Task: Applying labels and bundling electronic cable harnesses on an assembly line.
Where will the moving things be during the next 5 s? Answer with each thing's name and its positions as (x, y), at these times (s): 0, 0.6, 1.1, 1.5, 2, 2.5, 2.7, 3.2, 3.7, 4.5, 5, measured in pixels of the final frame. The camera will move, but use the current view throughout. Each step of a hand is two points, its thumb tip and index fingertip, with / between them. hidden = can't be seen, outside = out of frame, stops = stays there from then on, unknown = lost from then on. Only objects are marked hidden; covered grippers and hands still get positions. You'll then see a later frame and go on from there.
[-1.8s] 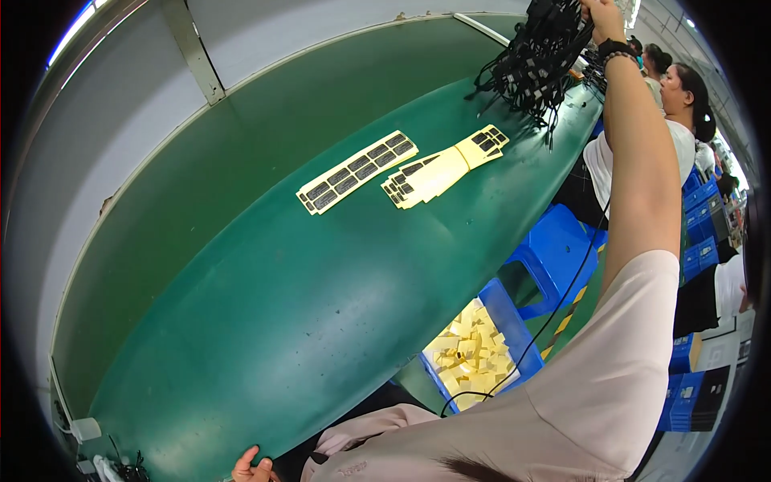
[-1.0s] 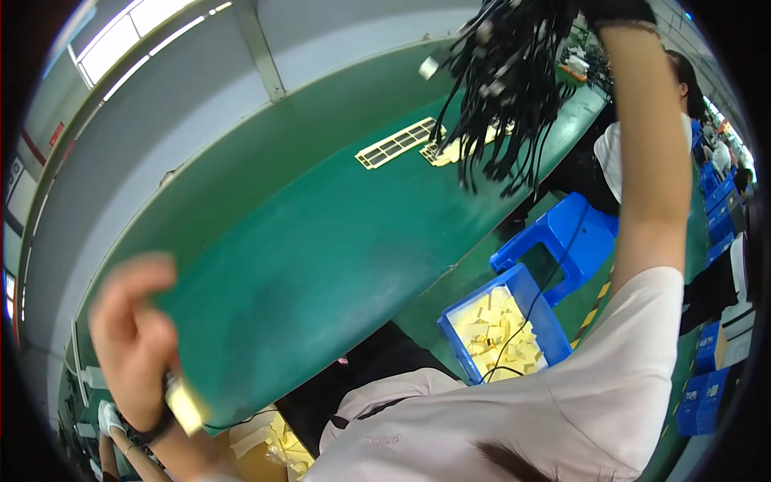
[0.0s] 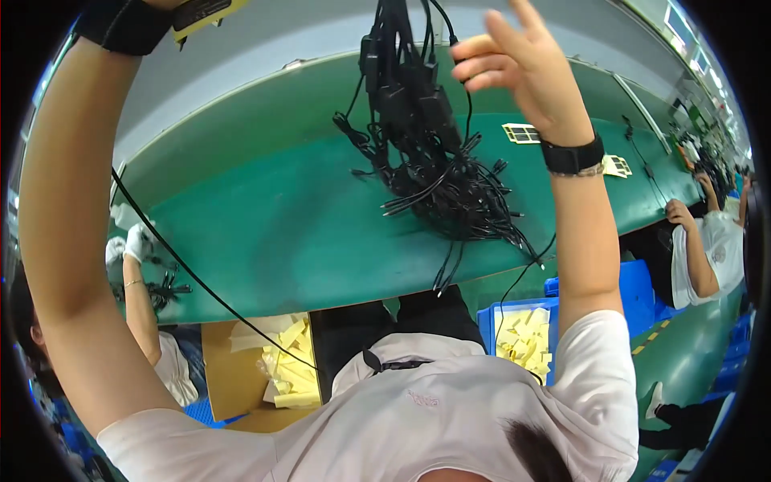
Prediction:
bundle of black cables: (412, 114) (367, 133) (428, 218) (399, 268) (391, 252) (396, 270) stops
small yellow label backing sheet: (207, 14) (217, 196) (241, 276) (234, 295) (227, 313) (252, 322) (249, 327) (272, 213) (375, 181) (354, 208) (358, 189)
black rectangular label: hidden hidden hidden hidden hidden hidden hidden hidden (377, 166) (363, 191) (372, 123)
right hand: (484, 44)/outside (371, 129)/(313, 159) (468, 178)/(477, 199) (459, 202)/(439, 163) (474, 232)/(440, 219) (439, 240)/(415, 187) (341, 243)/(318, 218) (297, 287)/(285, 257) (388, 167)/(387, 161) (378, 185)/(374, 177) (369, 202)/(375, 136)

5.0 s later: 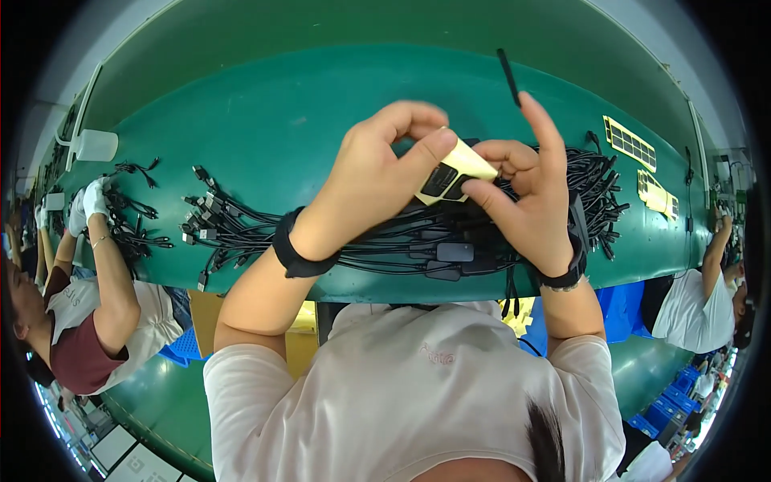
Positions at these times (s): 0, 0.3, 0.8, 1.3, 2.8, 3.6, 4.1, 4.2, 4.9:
small yellow label backing sheet: (453, 171) (443, 179) (446, 199) (451, 212) (233, 268) (325, 185) (398, 195) (387, 190) (435, 184)
black USB cable with inline module: hidden hidden hidden hidden (579, 98) (477, 128) (460, 124) (461, 124) (455, 128)
black rectangular label: (508, 77) (504, 79) (496, 116) (534, 136) hidden (636, 62) (607, 78) (623, 60) (606, 22)
black rectangular label: hidden hidden hidden hidden (589, 42) (571, 45) (563, 47) (557, 39) (537, 46)
left hand: (451, 145)/(446, 122) (459, 181)/(454, 157) (466, 177)/(446, 176) (474, 189)/(449, 191) (250, 129)/(266, 125) (365, 144)/(379, 92) (465, 136)/(453, 146) (459, 131)/(447, 149) (449, 148)/(439, 126)
right hand: (464, 197)/(507, 101) (475, 184)/(518, 100) (474, 184)/(478, 148) (472, 206)/(507, 162) (637, 144)/(686, 55) (533, 167)/(537, 113) (537, 135)/(607, 72) (548, 122)/(625, 67) (564, 107)/(584, 45)

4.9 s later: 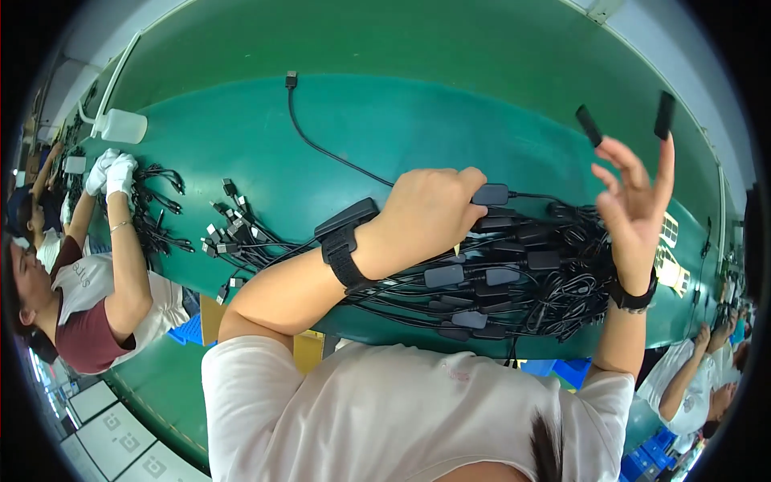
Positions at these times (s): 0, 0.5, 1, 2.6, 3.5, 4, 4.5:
small yellow label backing sheet: (458, 247) (459, 235) (460, 231) (466, 238) stops
black USB cable with inline module: (488, 194) (494, 209) (495, 213) (497, 220) stops
black rectangular label: (664, 114) (560, 130) (563, 147) (560, 152) (560, 156) (554, 160) (547, 166)
black rectangular label: (588, 125) (505, 219) (503, 226) (500, 222) (512, 222) (503, 222) (502, 224)
left hand: (478, 212)/(472, 189) (481, 224)/(480, 195) (476, 230)/(479, 200) (486, 234)/(484, 211) (485, 235)/(484, 206) (486, 235)/(486, 211) (487, 237)/(485, 212)
right hand: (599, 197)/(635, 133) (526, 205)/(565, 144) (530, 210)/(574, 157) (521, 213)/(570, 155) (530, 207)/(569, 157) (526, 210)/(566, 160) (523, 214)/(561, 163)

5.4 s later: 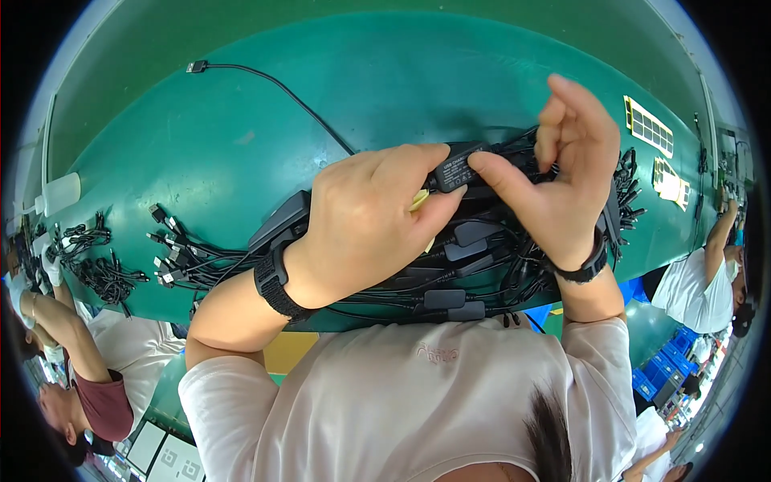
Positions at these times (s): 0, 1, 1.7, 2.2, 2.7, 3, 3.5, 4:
small yellow label backing sheet: (419, 201) (238, 182) (276, 312) (164, 306) (175, 321) (218, 325) (381, 338) (432, 302)
black USB cable with inline module: (458, 169) (599, 45) (485, 94) stops
black USB cable with inline module: hidden hidden hidden hidden (539, 252) (504, 218) (465, 271) (486, 239)
black rectangular label: hidden hidden hidden hidden hidden (683, 154) (683, 175) (649, 217)
black rectangular label: (458, 171) (609, 47) (523, 72) (485, 88) stops
black rectangular label: hidden hidden hidden hidden (148, 293) (203, 288) hidden hidden
left hand: (450, 191)/(440, 152) (243, 102)/(228, 89) (239, 244)/(227, 222) (96, 290)/(84, 208) (96, 299)/(102, 164) (164, 261)/(200, 233) (416, 292)/(422, 242) (471, 276)/(471, 235)

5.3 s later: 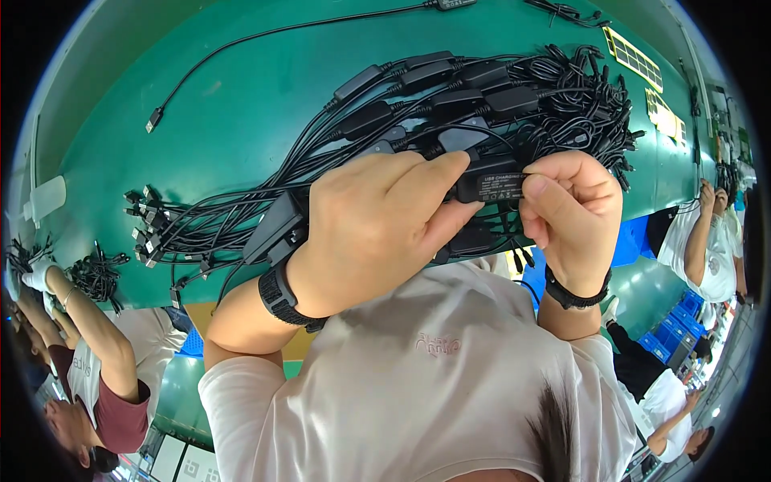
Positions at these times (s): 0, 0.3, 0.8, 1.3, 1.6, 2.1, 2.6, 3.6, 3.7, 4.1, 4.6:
black USB cable with inline module: (489, 181) (483, 179) (482, 181) (480, 177) (479, 178) (480, 178) (480, 174) (478, 178) (476, 178) (474, 175) (473, 171)
black rectangular label: (500, 186) (488, 181) (486, 185) (482, 180) (481, 181) (481, 181) (493, 221) (482, 191) (481, 188) (477, 178) (475, 175)
right hand: (526, 180)/(525, 170) (511, 174)/(512, 165) (509, 177)/(510, 168) (502, 174)/(504, 166) (501, 177)/(505, 163) (496, 177)/(509, 162) (521, 211)/(532, 195) unknown

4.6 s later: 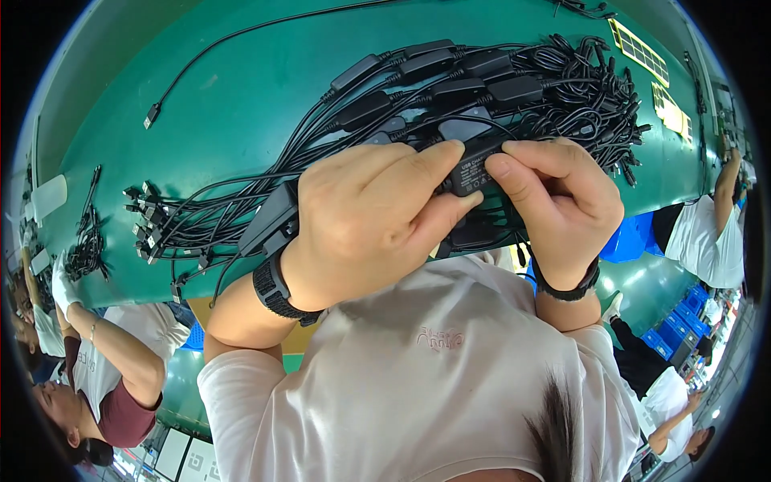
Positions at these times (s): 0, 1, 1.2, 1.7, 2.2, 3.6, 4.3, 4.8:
small yellow label backing sheet: hidden (262, 242) (236, 228) (269, 68) (374, 140) (460, 239) (643, 274) hidden
black USB cable with inline module: (475, 165) (521, 90) (520, 63) outside outside stops
black rectangular label: (477, 169) (517, 88) (515, 61) outside outside outside hidden hidden
left hand: (450, 200)/(453, 149) (254, 151)/(237, 131) (222, 138)/(197, 120) (291, 10)/outside (382, 23)/(364, 12) (480, 130)/(443, 130) (312, 184)/(279, 101) (148, 196)/(130, 172)
right hand: (488, 165)/(505, 141) (661, 122)/(682, 111) (657, 107)/(681, 97) outside (477, 97)/outside (488, 142)/(503, 121) (636, 291)/(654, 294) (532, 275)/(520, 277)

